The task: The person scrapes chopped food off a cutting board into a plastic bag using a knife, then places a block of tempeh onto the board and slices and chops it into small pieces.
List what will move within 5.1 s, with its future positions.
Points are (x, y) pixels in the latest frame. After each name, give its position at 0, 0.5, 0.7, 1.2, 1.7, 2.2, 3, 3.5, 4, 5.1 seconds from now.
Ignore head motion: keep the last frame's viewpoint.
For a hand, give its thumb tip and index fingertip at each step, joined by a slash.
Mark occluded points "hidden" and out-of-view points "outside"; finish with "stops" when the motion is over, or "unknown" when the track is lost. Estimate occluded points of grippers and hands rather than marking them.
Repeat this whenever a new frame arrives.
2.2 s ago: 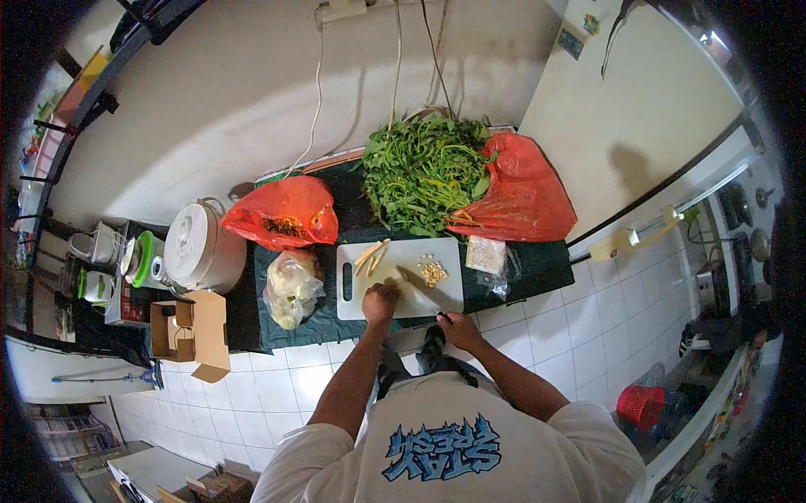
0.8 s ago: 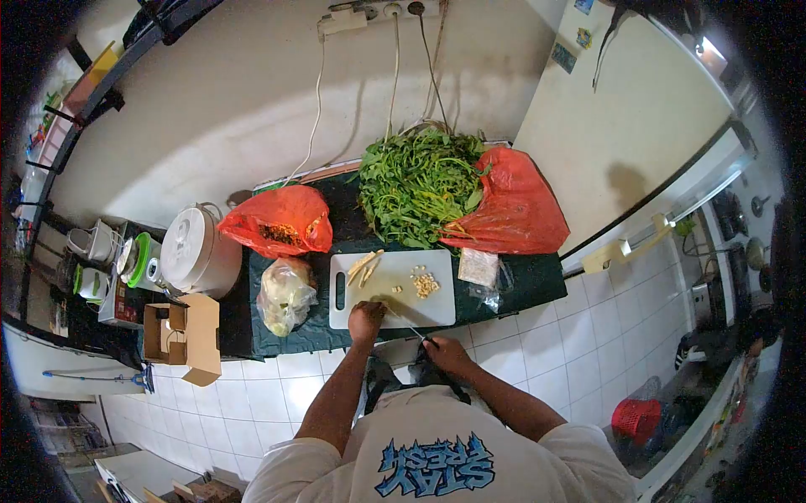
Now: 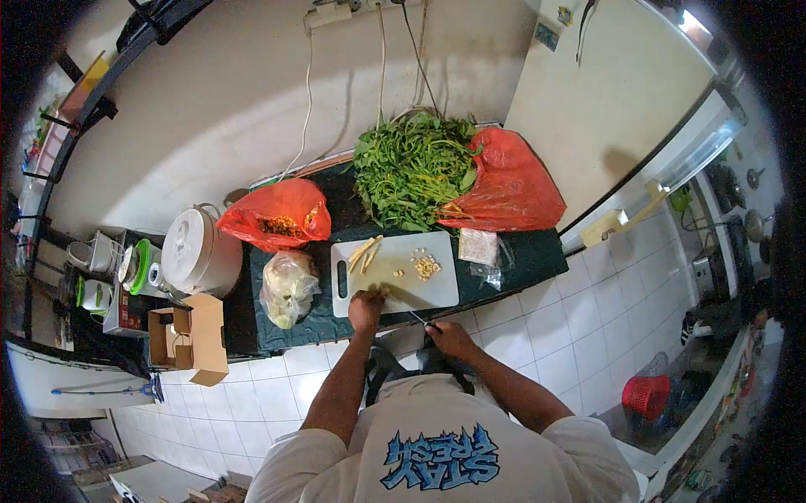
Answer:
kitchen knife: (411, 311) (408, 303) (406, 316) (405, 304) (404, 306) (400, 317) (400, 303) (430, 289) (458, 295) (423, 304)
baby corn: (370, 255) (370, 255) (370, 255) (370, 255) (370, 255) (370, 255) (370, 255) (370, 255) (379, 263) (389, 281)
left hand: (382, 298)/(378, 296) (380, 298)/(376, 297) (380, 299)/(376, 298) (378, 303)/(374, 299) (376, 304)/(372, 303) (373, 303)/(368, 304) (365, 293)/(359, 290) (396, 271)/(385, 265) (401, 269)/(395, 260) (395, 290)/(391, 287)
right hand: (428, 329)/(437, 333) (425, 328)/(435, 332) (424, 333)/(433, 336) (424, 328)/(434, 332) (425, 328)/(432, 332) (419, 336)/(428, 341) (418, 329)/(426, 333) (443, 318)/(452, 318) (471, 329)/(479, 326) (437, 327)/(441, 326)

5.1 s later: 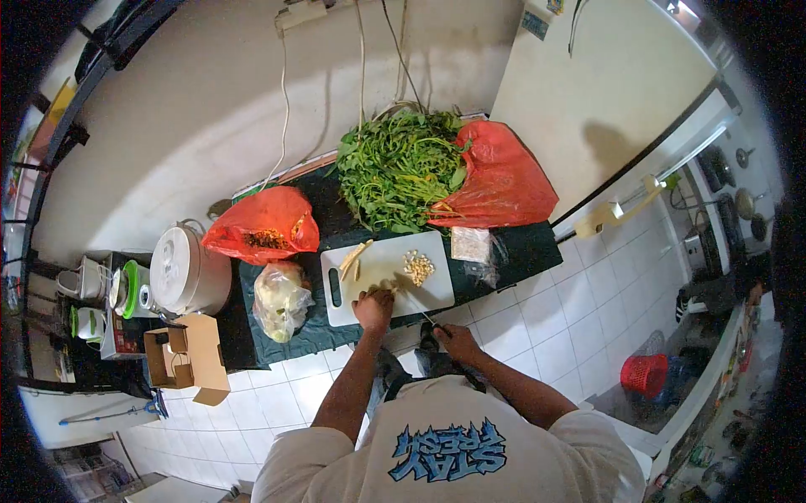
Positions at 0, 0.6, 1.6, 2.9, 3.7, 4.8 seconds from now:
baby corn: (383, 287) (382, 287) (382, 291) (378, 301) (374, 305) hidden
left hand: (390, 296)/(386, 293) (392, 295)/(385, 295) (390, 299)/(383, 298) (382, 308)/(378, 306) (381, 309)/(376, 309) (356, 317)/(352, 311)

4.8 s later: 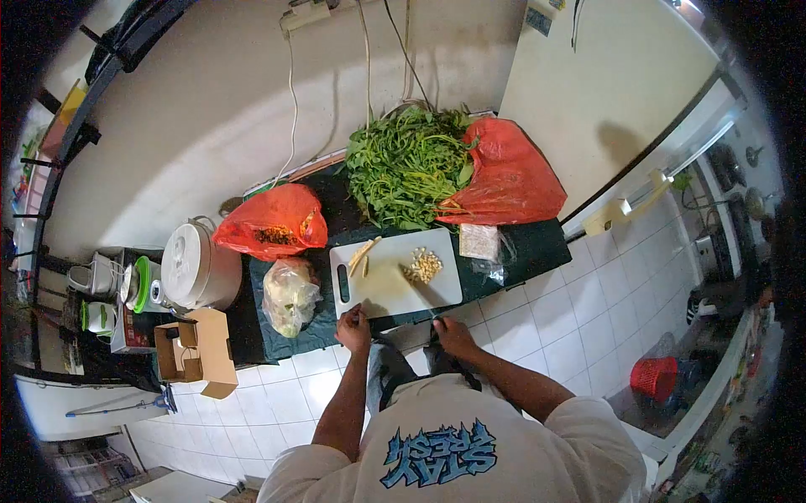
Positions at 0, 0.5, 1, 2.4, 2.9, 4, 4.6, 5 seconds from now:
kitchen knife: (421, 293) (439, 299) (451, 296) (410, 296) (410, 299) (408, 306) (406, 294) (406, 305)
baby corn: (364, 267) (364, 267) (364, 262) (379, 281) (379, 283) stops
left hand: (363, 312)/(359, 306) (420, 284)/(391, 260) (376, 271)/(366, 257) (385, 287)/(380, 286) (384, 293)/(379, 290) stops
right hand: (434, 326)/(441, 326) (452, 326)/(463, 319) (467, 329)/(475, 326) (428, 312)/(437, 318) (428, 317)/(437, 320) (426, 323)/(436, 327) stops

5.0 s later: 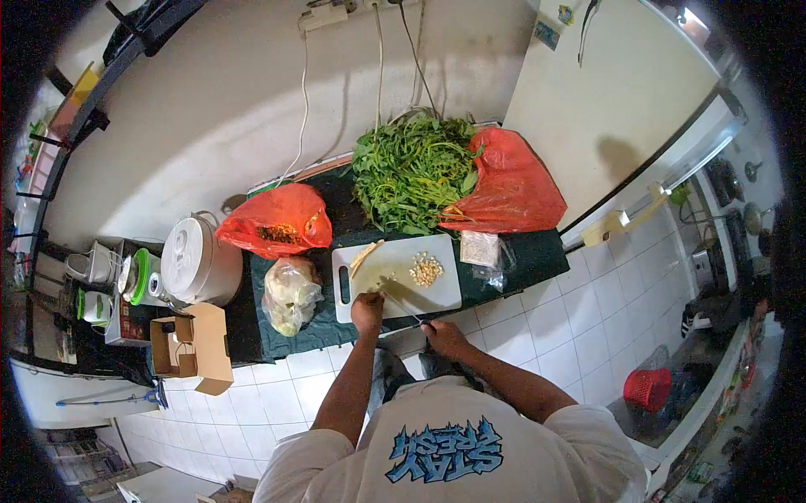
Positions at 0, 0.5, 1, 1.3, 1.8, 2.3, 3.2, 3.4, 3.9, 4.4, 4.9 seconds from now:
left hand: (383, 297)/(378, 295) (384, 297)/(377, 297) (382, 299)/(376, 300) (381, 299)/(374, 302) (382, 301)/(374, 304) (380, 300)/(373, 303) (379, 304)/(375, 304) (380, 303)/(374, 304) (380, 303)/(373, 304) (377, 302)/(371, 305) (360, 302)/(356, 296)

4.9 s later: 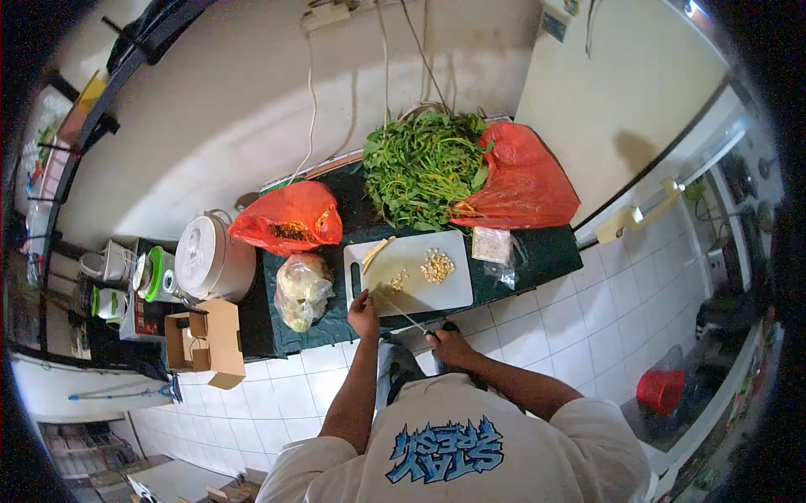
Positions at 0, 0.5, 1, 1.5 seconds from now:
kitchen knife: (408, 317) (430, 293) (429, 295) (450, 298)
left hand: (370, 298)/(367, 292) (381, 302)/(375, 294) (400, 300)/(386, 282) (439, 280)/(432, 262)
right hand: (428, 337)/(436, 337) (435, 327)/(442, 330) (438, 328)/(444, 322) (462, 323)/(465, 329)

